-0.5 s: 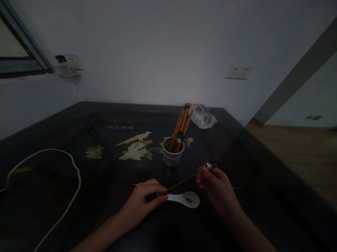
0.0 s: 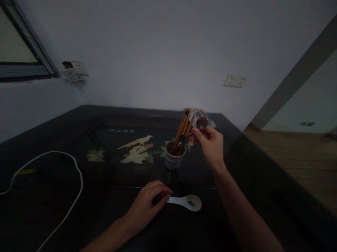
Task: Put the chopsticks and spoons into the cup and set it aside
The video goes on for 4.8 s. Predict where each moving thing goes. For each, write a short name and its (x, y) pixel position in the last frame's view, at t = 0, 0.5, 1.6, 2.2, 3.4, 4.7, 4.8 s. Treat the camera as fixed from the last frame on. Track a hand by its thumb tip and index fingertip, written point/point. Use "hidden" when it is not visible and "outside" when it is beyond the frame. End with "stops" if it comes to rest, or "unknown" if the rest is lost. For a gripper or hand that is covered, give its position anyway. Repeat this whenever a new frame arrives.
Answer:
long metal spoon: (194, 132) (183, 141) (186, 139) (185, 137) (187, 137) stops
left hand: (168, 194)/(173, 194) (167, 196)/(173, 196) (166, 194)/(173, 195) (165, 193)/(172, 193) (166, 192)/(172, 193) (182, 197)/(184, 200) (182, 197)/(184, 200)
right hand: (193, 128)/(195, 131) (182, 142)/(183, 145) (184, 142)/(187, 144) (183, 140)/(183, 142) (191, 145)/(188, 145) (205, 212)/(205, 211) (204, 212)/(204, 211)

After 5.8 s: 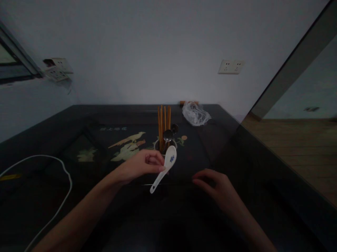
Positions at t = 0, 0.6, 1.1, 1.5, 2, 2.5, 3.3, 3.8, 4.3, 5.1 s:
long metal spoon: (174, 131) (174, 131) (174, 131) (174, 131) (174, 131) (174, 131) (176, 134) (184, 133) (224, 134) (228, 133)
white ceramic spoon with blue pattern: (165, 168) (163, 143) (163, 131) (167, 141) (171, 147) (171, 148) (170, 150) (178, 148) (215, 147) (220, 148)
white utensil cup: (165, 150) (165, 150) (165, 150) (165, 150) (165, 150) (165, 150) (164, 154) (171, 152) (208, 151) (213, 151)
left hand: (166, 171)/(163, 167) (164, 147)/(165, 138) (163, 132)/(163, 127) (166, 143)/(167, 141) (166, 145)/(166, 147) (164, 142)/(166, 141) (158, 159)/(156, 144) (169, 161)/(166, 144) (206, 160)/(202, 143) (208, 160)/(205, 142)
right hand: (194, 180)/(193, 182) (190, 186)/(188, 186) (188, 187)/(187, 188) (188, 187)/(186, 188) (188, 188)/(186, 188) (188, 187)/(185, 187) (165, 166)/(172, 146) (167, 161)/(175, 143) (202, 158)/(210, 143) (207, 159)/(214, 143)

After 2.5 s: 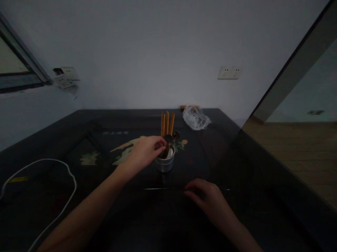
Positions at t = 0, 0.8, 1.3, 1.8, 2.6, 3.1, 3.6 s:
long metal spoon: (175, 137) (175, 139) (183, 139) (222, 139) (226, 138) stops
white ceramic spoon with blue pattern: (170, 153) (170, 154) (177, 153) (214, 152) (219, 153) stops
white utensil cup: (165, 160) (161, 159) (169, 158) (208, 156) (212, 156) stops
left hand: (164, 147)/(166, 146) (158, 163)/(156, 149) (168, 166)/(166, 149) (205, 165)/(201, 147) (207, 165)/(204, 146) (170, 196)/(175, 189) (158, 229)/(154, 240)
right hand: (187, 192)/(184, 191) (165, 171)/(172, 150) (166, 165)/(175, 148) (202, 162)/(210, 148) (206, 164)/(214, 147) (217, 179)/(216, 185) (169, 213)/(170, 224)

